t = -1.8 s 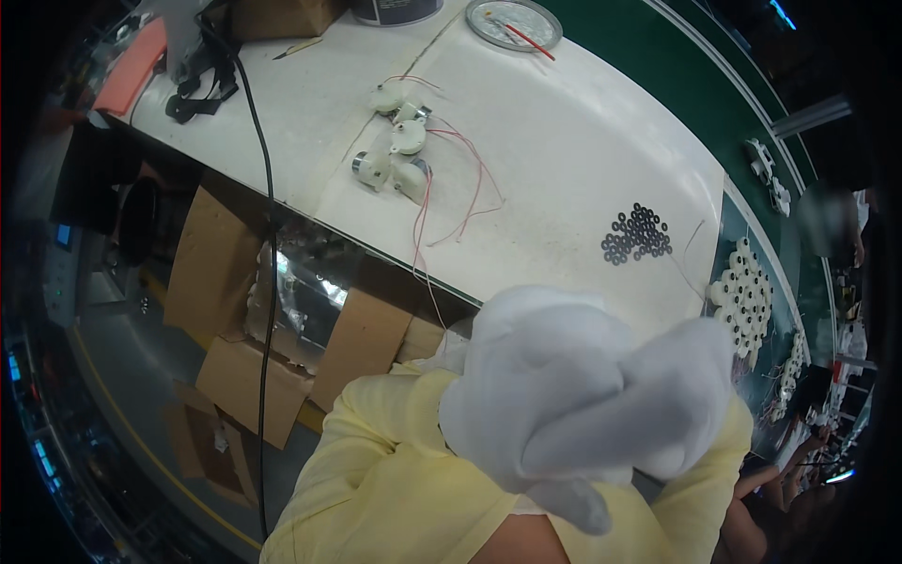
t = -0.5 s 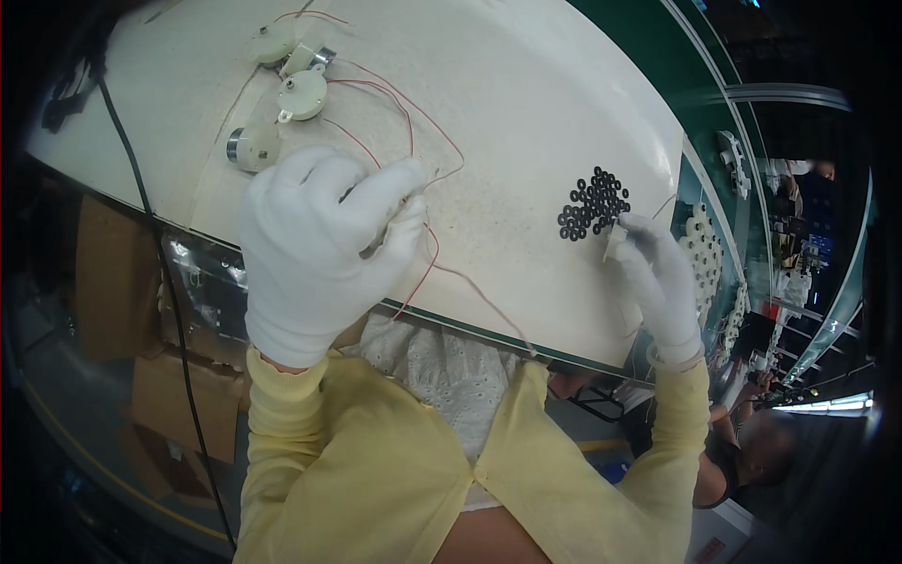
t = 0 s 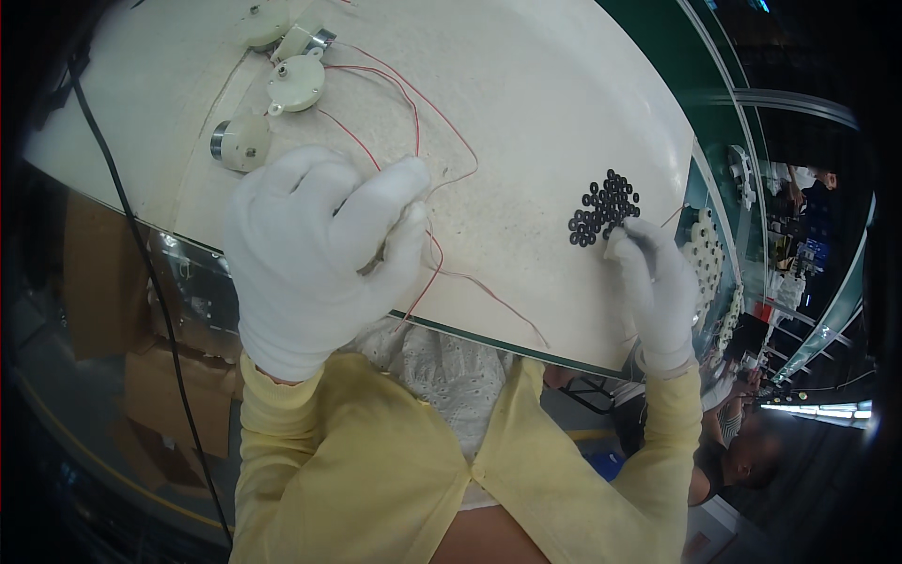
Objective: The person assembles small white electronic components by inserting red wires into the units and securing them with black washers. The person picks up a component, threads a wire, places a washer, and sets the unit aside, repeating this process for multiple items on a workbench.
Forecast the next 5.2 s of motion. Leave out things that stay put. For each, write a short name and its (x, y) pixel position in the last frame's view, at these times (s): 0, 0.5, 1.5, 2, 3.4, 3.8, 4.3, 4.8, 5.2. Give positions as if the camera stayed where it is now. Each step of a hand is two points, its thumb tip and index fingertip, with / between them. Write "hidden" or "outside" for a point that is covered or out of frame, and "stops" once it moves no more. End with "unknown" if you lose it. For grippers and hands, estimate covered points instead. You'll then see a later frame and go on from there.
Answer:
white gear motor with red wires: (619, 245) (606, 300) (624, 285) (685, 327) (699, 330) stops
white gear motor with red wires: (381, 248) (386, 248) (384, 240) (354, 215) hidden hidden (673, 321) (626, 270) (617, 255)
white gear motor with red wires: (296, 83) (296, 83) (296, 83) (296, 83) (296, 83) (296, 83) (321, 130) (346, 176) (342, 273)
small black washer: hidden hidden (679, 308) (708, 339) hidden hidden hidden hidden hidden
left hand: (381, 208)/(415, 177) (374, 208)/(408, 180) (350, 192)/(373, 156) (323, 179)/(344, 125) (598, 460)/(609, 424) (594, 387)/(615, 343) (323, 80)/(307, 63) (355, 155)/(363, 114) (349, 239)/(366, 207)
right hand: (615, 245)/(625, 226) (596, 305)/(611, 283) (610, 302)/(639, 266) (673, 332)/(698, 313) (621, 343)/(516, 316) (537, 313)/(494, 349) (666, 294)/(647, 291) (610, 277)/(614, 243) (610, 269)/(618, 230)

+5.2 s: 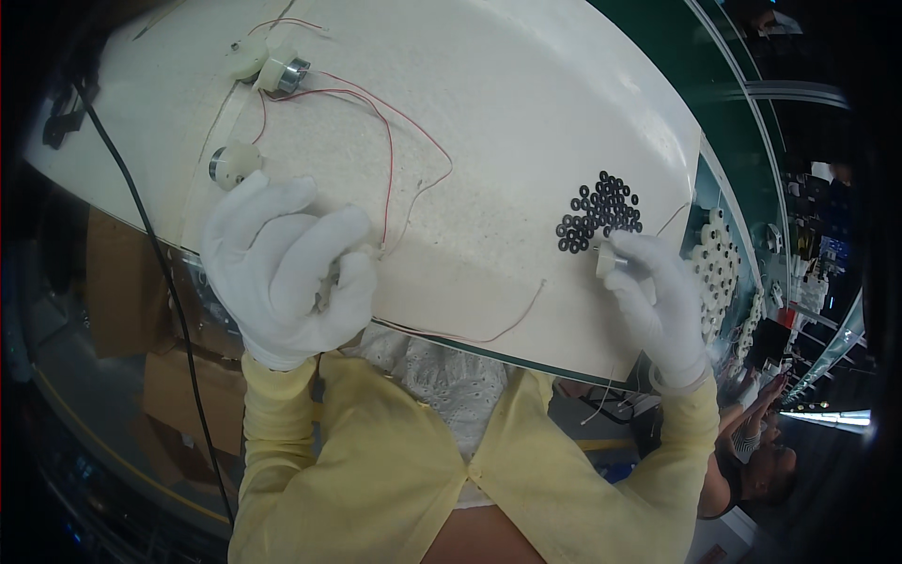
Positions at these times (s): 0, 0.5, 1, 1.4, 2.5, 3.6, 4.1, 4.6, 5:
white gear motor with red wires: (610, 261) (599, 257) (598, 304) (610, 297) (616, 327) (723, 364) hidden hidden hidden
white gear motor with red wires: (330, 282) (332, 270) (330, 265) (321, 264) hidden hidden hidden (618, 287) (649, 233)
left hand: (335, 250)/(348, 220) (332, 235)/(349, 208) (335, 231)/(355, 205) (335, 226)/(347, 204) (271, 180)/(272, 174) (393, 253)/(414, 229) (577, 375)/(599, 352) (346, 88)/(354, 53) (346, 88)/(374, 50)
right hand: (609, 275)/(615, 234) (594, 276)/(602, 236) (592, 324)/(602, 289) (623, 287)/(622, 265) (598, 339)/(623, 303) (723, 360)/(750, 337) (583, 301)/(516, 296) (617, 284)/(601, 265) (647, 241)/(647, 212)

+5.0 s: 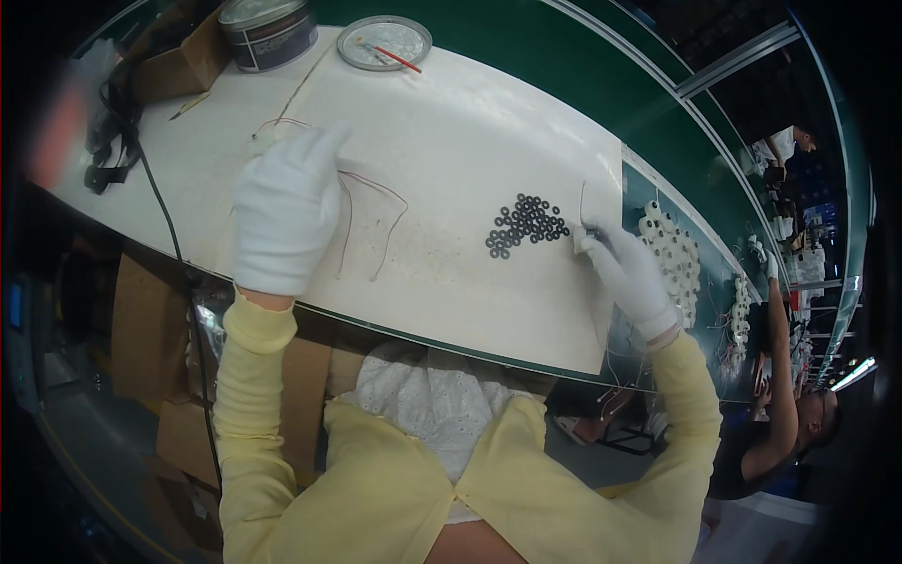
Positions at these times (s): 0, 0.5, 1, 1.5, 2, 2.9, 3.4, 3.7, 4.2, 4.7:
white gear motor with red wires: (585, 238) (584, 231) (579, 235) (583, 301) (592, 294) (595, 290) (633, 322) (655, 342) (690, 376) (721, 382)
white gear motor with red wires: hidden hidden hidden hidden hidden hidden hidden hidden (365, 222) (334, 230)
left hand: (325, 164)/(339, 137) (322, 163)/(330, 132) (345, 182)/(343, 163) (384, 234)/(392, 205) (384, 235)/(392, 210) (365, 219)/(362, 190) (374, 220)/(359, 186) (374, 220)/(358, 182) (375, 225)/(357, 207) (346, 219)/(346, 201)
right hand: (587, 246)/(583, 224) (593, 239)/(588, 218) (577, 246)/(582, 234) (556, 303)/(562, 294) (570, 287)/(563, 284) (547, 307)/(568, 280) (562, 312)/(580, 270) (561, 307)/(575, 270) (662, 377)/(651, 347) (713, 370)/(716, 353)

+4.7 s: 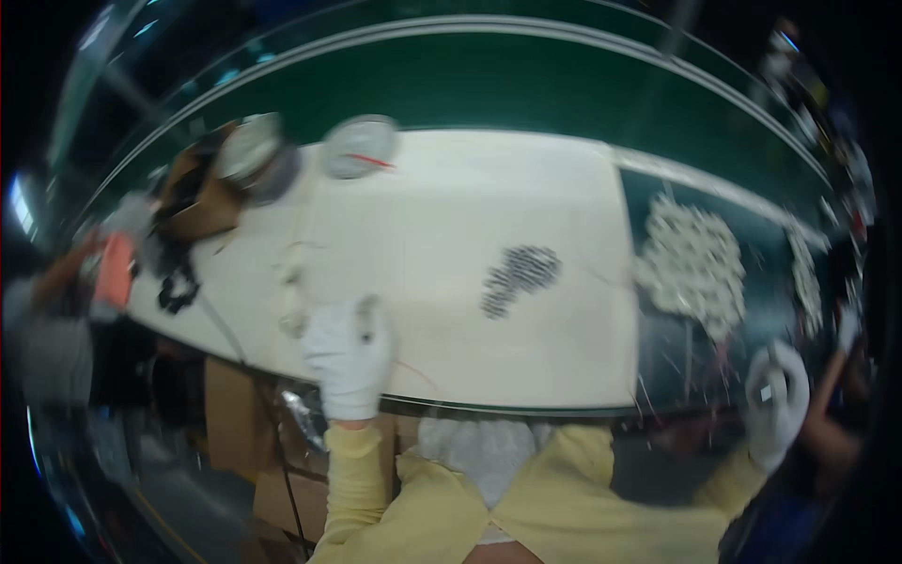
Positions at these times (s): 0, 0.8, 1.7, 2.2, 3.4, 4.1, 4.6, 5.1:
white gear motor with red wires: (769, 391) (715, 344) (706, 336) stops
white gear motor with red wires: (366, 321) (344, 317) (350, 323) hidden (558, 314) (536, 314) (548, 329) (584, 318)
white gear motor with red wires: (292, 319) (292, 319) (292, 319) (292, 319) (333, 319) (332, 318) (333, 319) (324, 318)
left hand: (374, 311)/(368, 297) (356, 310)/(345, 290) (364, 314)/(349, 291) (562, 448)/(549, 444) (341, 319)/(327, 307) (340, 318)/(327, 303) stops
right hand: (773, 369)/(775, 347) (692, 353)/(715, 324) (694, 353)/(703, 336) (647, 409)/(587, 385) (552, 336)/(550, 296) (542, 319)/(528, 299) (555, 347)/(547, 324) (600, 345)/(572, 323)

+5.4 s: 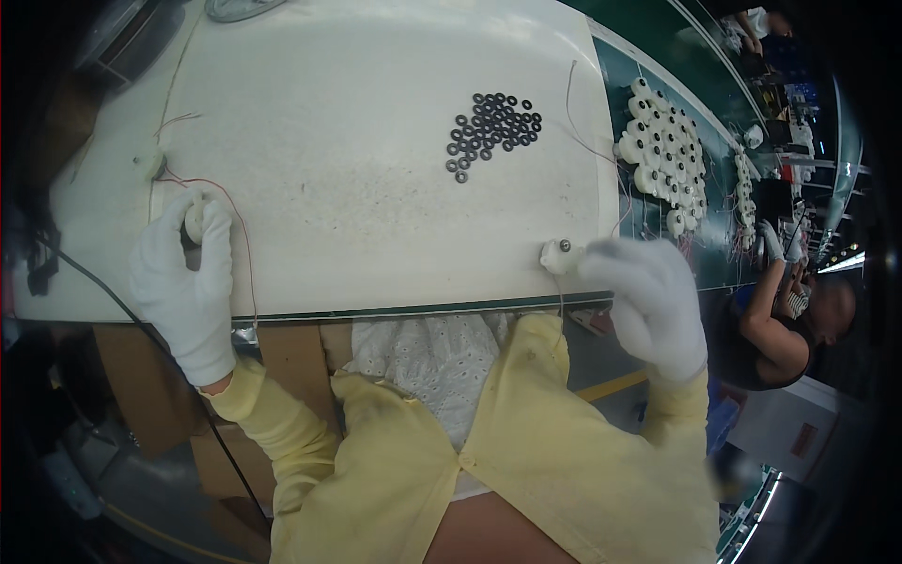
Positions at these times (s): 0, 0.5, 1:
white gear motor with red wires: (558, 257) (653, 224) (660, 216)
white gear motor with red wires: (196, 219) (183, 226) (148, 260)
left hand: (216, 215)/(194, 196) (202, 217)/(182, 203) (170, 243)/(165, 245)
right hand: (598, 294)/(581, 261) (633, 234)/(647, 202) (643, 223)/(673, 190)

